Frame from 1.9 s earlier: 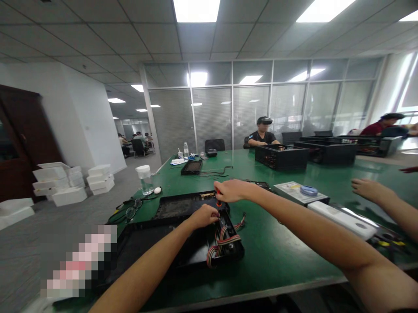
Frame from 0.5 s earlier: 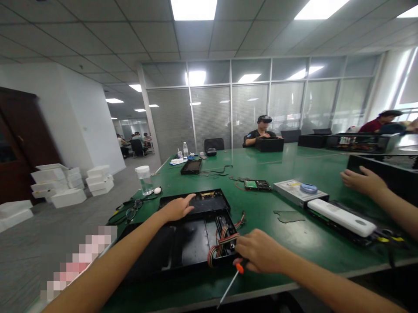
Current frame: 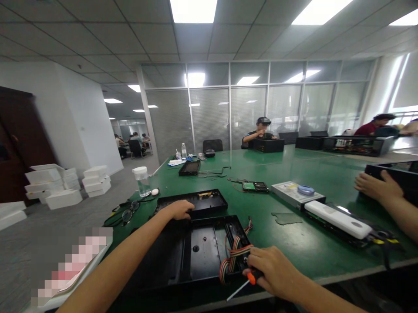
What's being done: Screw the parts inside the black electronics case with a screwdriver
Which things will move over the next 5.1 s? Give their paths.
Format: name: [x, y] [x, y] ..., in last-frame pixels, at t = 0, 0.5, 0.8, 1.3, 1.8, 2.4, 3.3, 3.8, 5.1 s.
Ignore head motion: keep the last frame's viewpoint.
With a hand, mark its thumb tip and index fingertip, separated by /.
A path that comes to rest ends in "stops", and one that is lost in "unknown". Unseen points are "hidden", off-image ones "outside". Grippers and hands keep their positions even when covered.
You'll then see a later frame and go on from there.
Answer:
orange-handled screwdriver: [251, 278] [241, 231] [237, 214] [230, 220] [231, 220] [234, 210] [232, 203] [240, 203] [229, 207]
black case panel with ribbon cables: [184, 256] [178, 223] [176, 209] stops
black case panel with small yellow circuit board: [191, 205] [182, 219] [179, 247] stops
left hand: [189, 217]/[192, 213] [178, 249]/[181, 246] [171, 287]/[176, 278] [209, 226]/[211, 227] [209, 221]/[210, 224] [218, 219]/[220, 220] [219, 220]/[220, 222] stops

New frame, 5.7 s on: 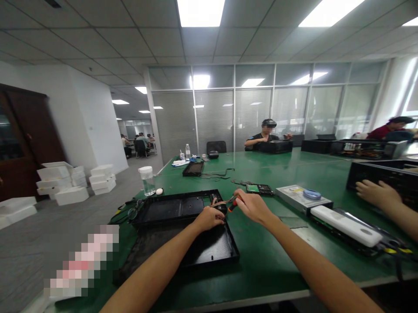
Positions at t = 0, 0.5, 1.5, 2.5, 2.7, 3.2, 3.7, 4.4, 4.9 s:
orange-handled screwdriver: [231, 208] [237, 206] [233, 247] [246, 209] [250, 207] [241, 211] [244, 217] [246, 203] [246, 199]
black case panel with ribbon cables: [181, 210] [181, 210] [181, 208] [181, 227] [182, 245] [183, 246] [180, 248] stops
black case panel with small yellow circuit board: [182, 247] [182, 247] [185, 244] [199, 199] [191, 207] stops
left hand: [224, 224]/[225, 222] [224, 222]/[226, 222] [193, 211]/[189, 209] [190, 247]/[190, 244] [189, 273]/[190, 270] [197, 227]/[194, 219] [189, 224]/[192, 215] [209, 216]/[210, 215] [220, 218]/[221, 220]
right hand: [236, 200]/[238, 201] [246, 191]/[244, 196] [234, 242]/[232, 238] [233, 208]/[227, 206] [248, 208]/[243, 201] [237, 214]/[239, 218] [241, 222]/[249, 225] [241, 205]/[242, 211] [246, 203]/[246, 202]

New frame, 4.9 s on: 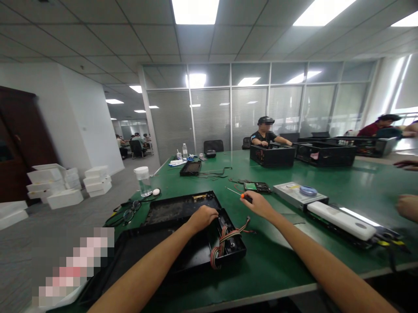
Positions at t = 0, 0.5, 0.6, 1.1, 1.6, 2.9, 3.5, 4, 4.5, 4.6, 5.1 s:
orange-handled screwdriver: [243, 197] [234, 194] [236, 203] [233, 206] [231, 208] [223, 201] [229, 204] [248, 182] [241, 205] [236, 238] [251, 270]
black case panel with ribbon cables: [176, 250] [176, 250] [176, 250] [176, 250] [176, 250] [176, 250] [176, 250] [176, 250] [176, 250] [176, 250] [187, 253]
left hand: [218, 217]/[219, 218] [217, 220]/[219, 221] [217, 220]/[219, 219] [218, 219]/[220, 219] [218, 220]/[221, 220] [219, 220]/[220, 222] [217, 220]/[220, 220] [212, 218]/[212, 219] [194, 219]/[197, 215] [189, 217]/[189, 214] [187, 220]/[188, 220]
right hand: [243, 201]/[243, 200] [246, 203]/[242, 196] [247, 196]/[244, 196] [242, 196]/[241, 198] [237, 203]/[239, 203] [222, 196]/[225, 192] [232, 196]/[235, 201] [259, 185]/[256, 188] [238, 215]/[244, 218] [238, 243]/[243, 241] [258, 273]/[253, 271]

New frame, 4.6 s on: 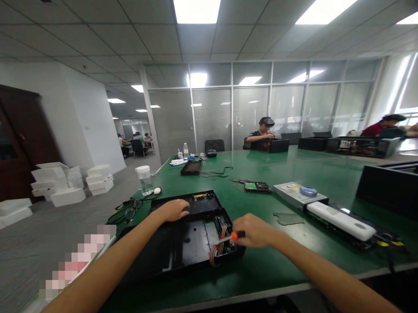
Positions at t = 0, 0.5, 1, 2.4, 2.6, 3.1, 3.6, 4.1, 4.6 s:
orange-handled screwdriver: [234, 237] [248, 268] [226, 226] [237, 201] [237, 201] [235, 201] [237, 190] [234, 205] [233, 205]
black case panel with ribbon cables: [176, 248] [186, 250] [181, 208] stops
left hand: [189, 215]/[189, 213] [186, 218]/[187, 219] [187, 213]/[190, 212] [219, 217]/[218, 218] [219, 216]/[221, 212] [222, 219]/[223, 220] [220, 221]/[223, 222] [219, 220]/[223, 214] [219, 220]/[223, 215]
right hand: [235, 241]/[241, 240] [255, 270]/[250, 268] [227, 228]/[226, 226] [234, 206]/[235, 208] [235, 205]/[236, 207] [233, 205]/[234, 206] [244, 199]/[244, 192] [243, 191]/[242, 197] [240, 194]/[240, 196]

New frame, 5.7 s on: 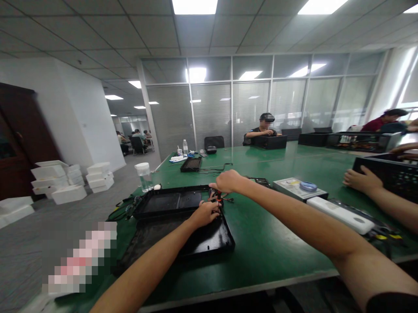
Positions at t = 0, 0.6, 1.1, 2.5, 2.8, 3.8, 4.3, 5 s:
orange-handled screwdriver: [219, 199] [222, 198] [222, 197] [227, 217] [236, 263] [246, 205] [234, 202] [231, 207]
black case panel with ribbon cables: [178, 203] [178, 203] [178, 203] [178, 203] [176, 204] [180, 216] [181, 236] [182, 243]
black case panel with small yellow circuit board: [178, 237] [178, 237] [178, 237] [178, 237] [179, 242] [186, 219] [190, 204] [190, 204]
left hand: [219, 216]/[223, 211] [219, 215]/[223, 209] [220, 218]/[223, 208] [205, 209]/[203, 202] [194, 216]/[188, 213] [201, 237]/[203, 232] [208, 245]/[202, 239] [197, 218]/[201, 217]
right hand: [211, 187]/[219, 185] [215, 187]/[223, 186] [216, 189]/[226, 188] [222, 221]/[222, 222] [238, 263]/[230, 259] [232, 205]/[230, 202] [233, 204]/[237, 208] [228, 211]/[236, 217]

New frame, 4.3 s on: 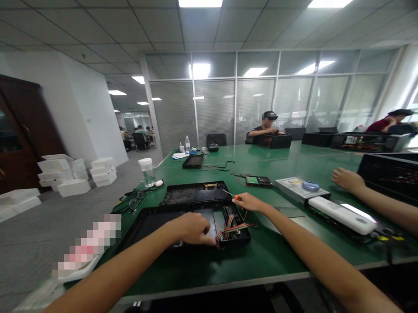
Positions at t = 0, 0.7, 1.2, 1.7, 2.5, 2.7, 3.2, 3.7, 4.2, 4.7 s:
orange-handled screwdriver: [236, 198] [233, 203] [228, 202] [241, 190] [237, 198] [234, 199] [232, 200] [219, 195] [222, 195] [239, 185]
black case panel with ribbon cables: [185, 230] [185, 236] [180, 236] stops
left hand: [211, 239]/[205, 233] [200, 213]/[204, 212] [213, 206]/[214, 207] [220, 211]/[222, 212] stops
right hand: [235, 200]/[239, 205] [231, 207]/[238, 213] [227, 204]/[233, 209] [239, 192]/[242, 196] [244, 185]/[244, 190] [242, 187]/[241, 191] [237, 191]/[239, 193] [213, 186]/[220, 183] [218, 184]/[224, 184] [249, 181]/[247, 185]

